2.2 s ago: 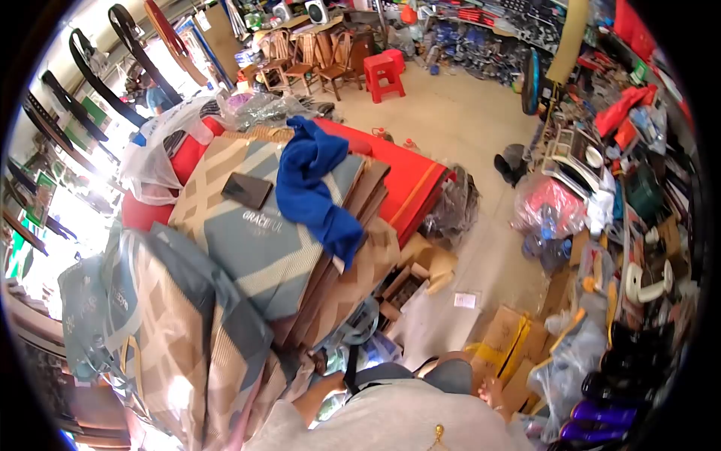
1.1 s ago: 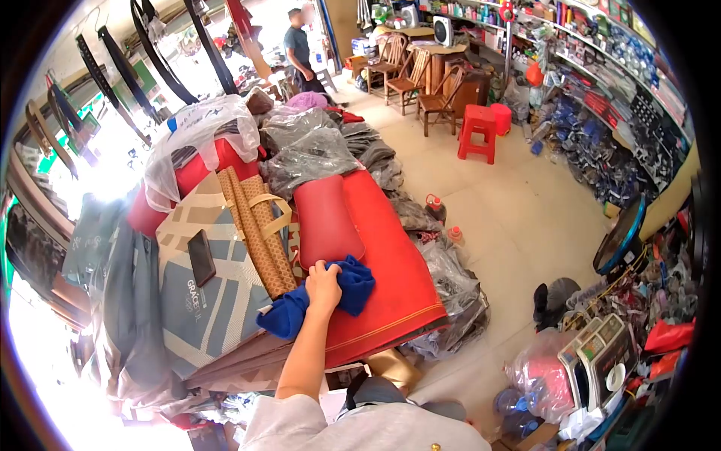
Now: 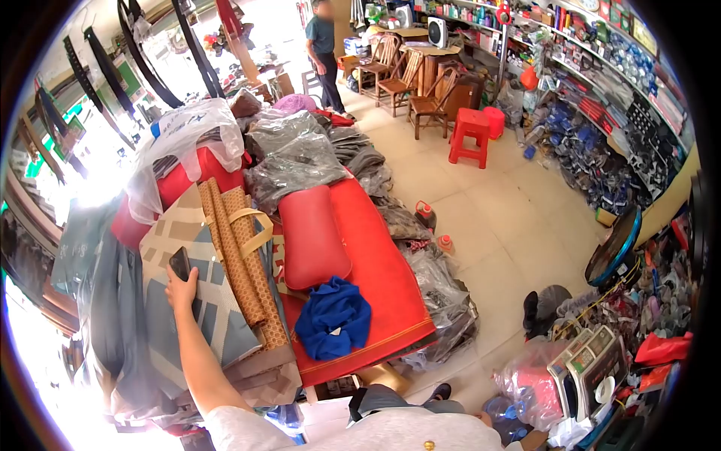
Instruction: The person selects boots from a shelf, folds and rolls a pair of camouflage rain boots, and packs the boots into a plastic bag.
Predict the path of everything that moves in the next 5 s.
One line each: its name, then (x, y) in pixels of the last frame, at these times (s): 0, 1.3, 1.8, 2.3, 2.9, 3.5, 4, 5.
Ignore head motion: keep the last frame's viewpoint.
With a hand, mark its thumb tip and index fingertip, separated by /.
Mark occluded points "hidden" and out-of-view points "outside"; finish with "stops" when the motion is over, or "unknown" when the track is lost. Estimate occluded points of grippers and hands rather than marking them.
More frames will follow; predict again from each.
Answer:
left hand: (195, 270)/(166, 265) (191, 268)/(171, 262) (253, 240)/(227, 224) unknown
right hand: (469, 418)/(471, 415) (481, 412)/(483, 410) outside unknown

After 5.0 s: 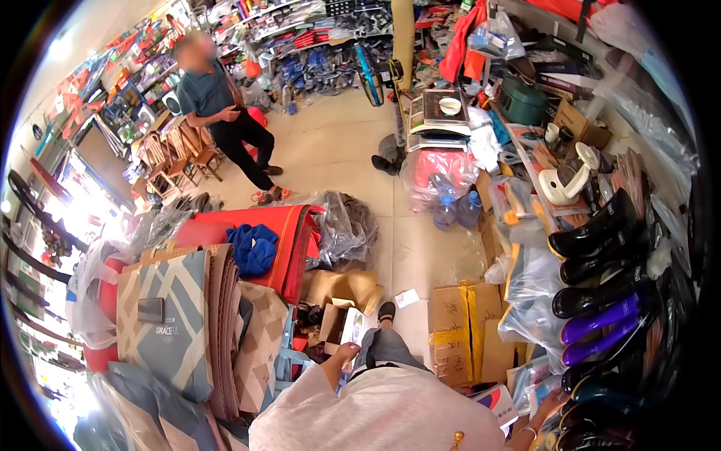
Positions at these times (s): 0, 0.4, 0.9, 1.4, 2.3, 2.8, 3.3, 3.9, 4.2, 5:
teal rain boot with yellow sole: (608, 393) (608, 393) (608, 393) (608, 393) (616, 390) (634, 344) (535, 251) (579, 277) (639, 372) (628, 359)
left hand: (359, 348)/(357, 348) (367, 344)/(362, 351) (372, 333)/(367, 339) (367, 296)/(366, 297) (371, 343)/(369, 342) (433, 317)/(430, 317) (478, 259)/(492, 269) (474, 269)/(482, 273) (456, 293)/(455, 295) (476, 291)/(471, 290)
right hand: (555, 392)/(572, 392) (516, 409)/(526, 406) (467, 416)/(468, 414) (466, 385)/(470, 385) (625, 384)/(623, 387) (621, 363)/(619, 360) (534, 268)/(530, 265) (571, 304)/(570, 301) (624, 382)/(625, 380) unknown

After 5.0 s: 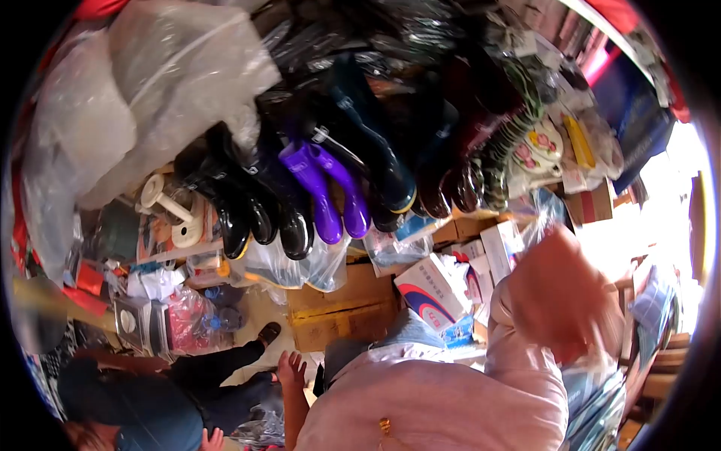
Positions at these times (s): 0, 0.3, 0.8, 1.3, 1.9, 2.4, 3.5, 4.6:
camouflage rain boot: (513, 130) (513, 130) (513, 130) (554, 139) (413, 292) (309, 371) (228, 380) (228, 439)
left hand: (284, 354)/(285, 351) (295, 336)/(295, 331) (334, 381)/(332, 377) (339, 388)/(339, 386) (416, 387)/(370, 325) (325, 438)/(260, 413) (265, 431)/(256, 426) (228, 441)/(223, 435)
right hand: (528, 303)/(543, 292) (600, 444)/outside (533, 142)/(549, 132) (555, 164)/(552, 161) (467, 257)/(435, 250) (323, 352)/(298, 357) (249, 394)/(251, 382) (247, 391)/(236, 390)

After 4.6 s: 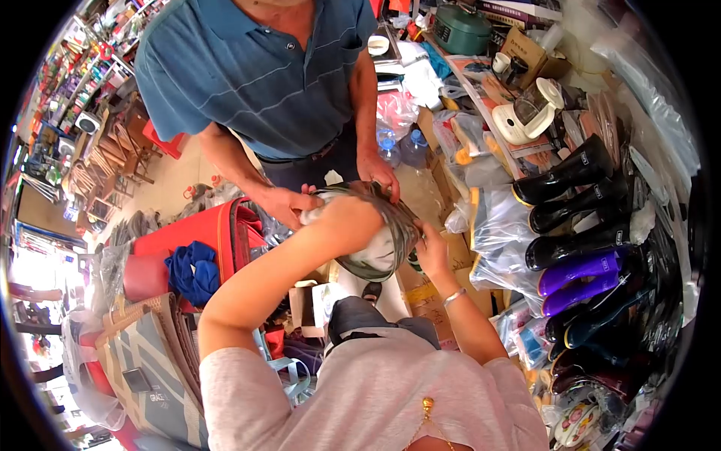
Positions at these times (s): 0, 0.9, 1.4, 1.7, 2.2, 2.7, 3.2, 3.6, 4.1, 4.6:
camouflage rain boot: (370, 231) (606, 341) stops
camouflage rain boot: (569, 382) (569, 382) (569, 382) (585, 381) (592, 397) (598, 376) (590, 379) (591, 378) (577, 430) (546, 406)
white plastic bag with red print: (374, 246) (277, 237) (375, 248) (407, 285) (433, 297) (471, 316) (510, 359) (561, 411) (573, 392) (542, 381)
left hand: (366, 231)/(369, 221) (273, 241)/(266, 227) (410, 197)/(410, 180) (437, 247)/(437, 229) (446, 289)/(447, 273) (472, 311)/(475, 296) (511, 359)/(518, 338) (560, 411)/(571, 403) (586, 393)/(591, 394) (551, 383)/(558, 388)
right hand: (421, 239)/(417, 223) (425, 243)/(428, 235) (565, 383)/(569, 384) (595, 386)/(601, 391) (597, 409)/(596, 411) (601, 397)/(605, 395) (600, 392)/(603, 390) (595, 393)/(601, 395) (584, 446)/(585, 445) (568, 439)/(569, 435)

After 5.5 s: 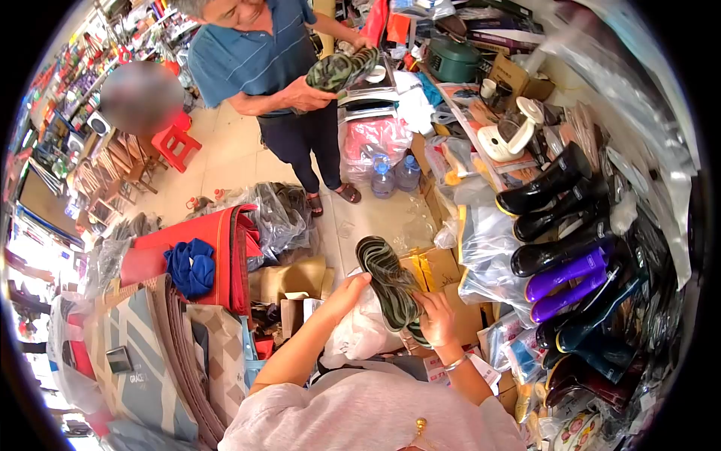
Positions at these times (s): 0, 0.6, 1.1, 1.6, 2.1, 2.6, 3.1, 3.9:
camouflage rain boot: (391, 288) (319, 263) (314, 240) (327, 263) (329, 274) (333, 260) (337, 256) (336, 266)
white plastic bag with red print: (360, 325) (297, 297) (298, 292) (318, 310) (295, 322) (296, 297) (305, 293) (326, 314)
left hand: (367, 276)/(375, 277) (317, 269)/(315, 280) (294, 259)/(300, 263) (317, 277)/(322, 285) (325, 287)/(328, 293) (328, 273)/(330, 282) (332, 270)/(332, 280) (330, 280)/(331, 290)
right hand: (426, 313)/(418, 295) (337, 269)/(345, 240) (345, 225)/(344, 214) (347, 258)/(344, 246) (348, 271)/(340, 263) (349, 257)/(342, 250) (350, 261)/(347, 253) (349, 268)/(345, 261)

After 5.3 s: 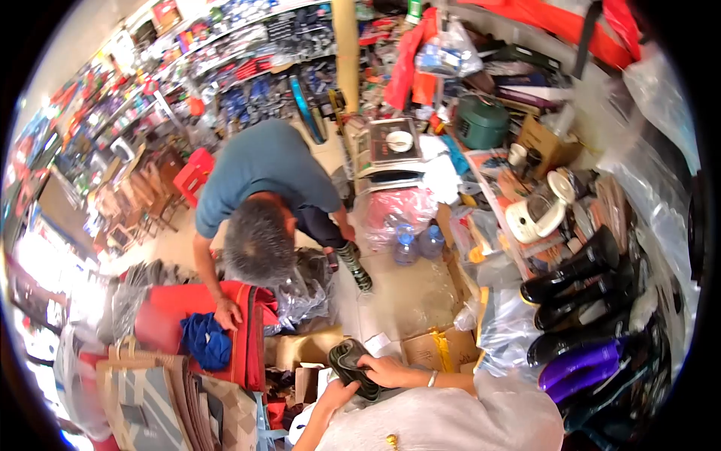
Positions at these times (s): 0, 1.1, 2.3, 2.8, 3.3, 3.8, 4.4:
white plastic bag with red print: (304, 419) (307, 416) (322, 411) stops
right hand: (368, 372)/(360, 364) (406, 378)/(410, 377) (430, 373)/(431, 372) (435, 364)/(435, 367) (427, 365)/(427, 367) stops

